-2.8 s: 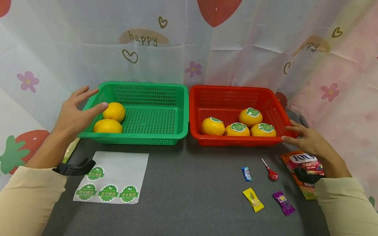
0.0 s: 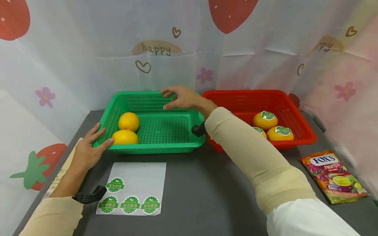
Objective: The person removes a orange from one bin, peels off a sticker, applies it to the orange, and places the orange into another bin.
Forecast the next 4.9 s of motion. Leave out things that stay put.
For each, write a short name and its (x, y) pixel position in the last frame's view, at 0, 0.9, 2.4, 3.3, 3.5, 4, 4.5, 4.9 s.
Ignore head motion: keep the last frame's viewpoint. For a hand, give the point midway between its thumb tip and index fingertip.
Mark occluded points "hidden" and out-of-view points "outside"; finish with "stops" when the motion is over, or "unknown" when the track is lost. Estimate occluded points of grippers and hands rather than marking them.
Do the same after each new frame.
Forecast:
orange: (129, 122) (129, 122) (155, 126) (153, 120) (154, 118) (157, 111) (191, 151) (207, 178)
right hand: (161, 103) (137, 119) (153, 125) (151, 121) (153, 119) (158, 110) (193, 148) (207, 172)

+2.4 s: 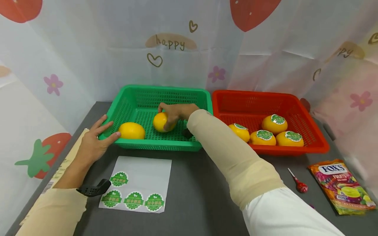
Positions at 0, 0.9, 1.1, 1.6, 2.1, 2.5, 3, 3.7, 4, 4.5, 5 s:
orange: (163, 122) (161, 116) (163, 114) (167, 108) (204, 151) (217, 180) (217, 183) stops
round green sticker: (119, 179) (119, 179) (119, 179) (119, 179) (119, 179) (119, 179) (119, 179) (119, 179) (119, 179) (122, 173) (167, 175)
left hand: (119, 127) (118, 127) (117, 127) (118, 127) (119, 126) (116, 121) (121, 153) (127, 170) (123, 171) (126, 165) (167, 164)
right hand: (161, 121) (159, 117) (161, 115) (168, 107) (204, 148) (216, 174) (215, 178) stops

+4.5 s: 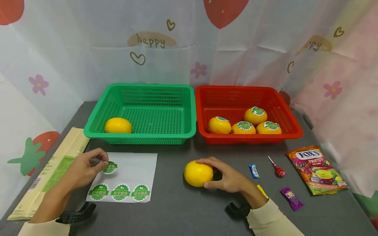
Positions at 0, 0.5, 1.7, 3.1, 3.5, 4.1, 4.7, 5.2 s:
round green sticker: (109, 167) (149, 165) (202, 170) (200, 172) (200, 172) (200, 172) (198, 170) (198, 170)
left hand: (113, 159) (150, 155) (200, 159) (201, 167) (200, 164) (201, 164) (199, 167) (194, 159)

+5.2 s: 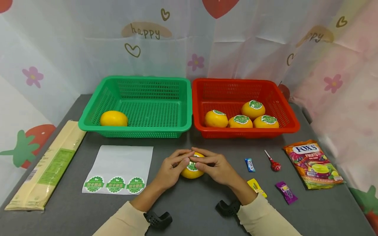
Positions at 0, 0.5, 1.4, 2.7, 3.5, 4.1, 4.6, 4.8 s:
orange: (192, 165) (192, 164) (192, 165) (192, 164) (210, 123) (234, 95) (232, 107) (232, 108)
round green sticker: (193, 164) (193, 162) (194, 162) (193, 160) (209, 119) (235, 91) (233, 103) (233, 105)
left hand: (190, 154) (190, 154) (191, 157) (192, 158) (207, 119) (231, 94) (228, 104) (229, 106)
right hand: (192, 159) (195, 156) (201, 160) (276, 124) stops

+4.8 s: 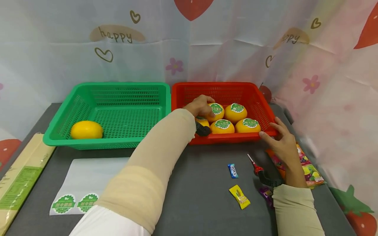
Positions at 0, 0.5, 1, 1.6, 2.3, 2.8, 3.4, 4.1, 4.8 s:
left hand: (211, 110) (205, 94) (138, 93) (65, 119) (69, 130) stops
right hand: (257, 127) (257, 127) (257, 127) (257, 127) (258, 125) (249, 107) (198, 101) (134, 101) (107, 114)

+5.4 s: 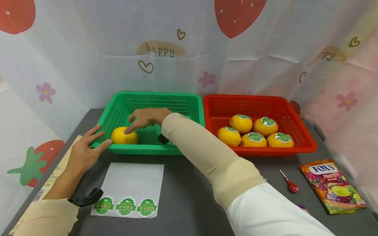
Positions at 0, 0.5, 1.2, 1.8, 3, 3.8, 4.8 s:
orange: (125, 136) (124, 137) (149, 123) (194, 159) (202, 178) stops
round green sticker: (146, 208) (146, 208) (146, 208) (146, 208) (146, 208) (149, 203) (204, 175)
left hand: (111, 135) (111, 136) (110, 136) (111, 135) (151, 194) (149, 194) (200, 165)
right hand: (128, 127) (126, 136) (149, 123) (192, 156) (200, 173) stops

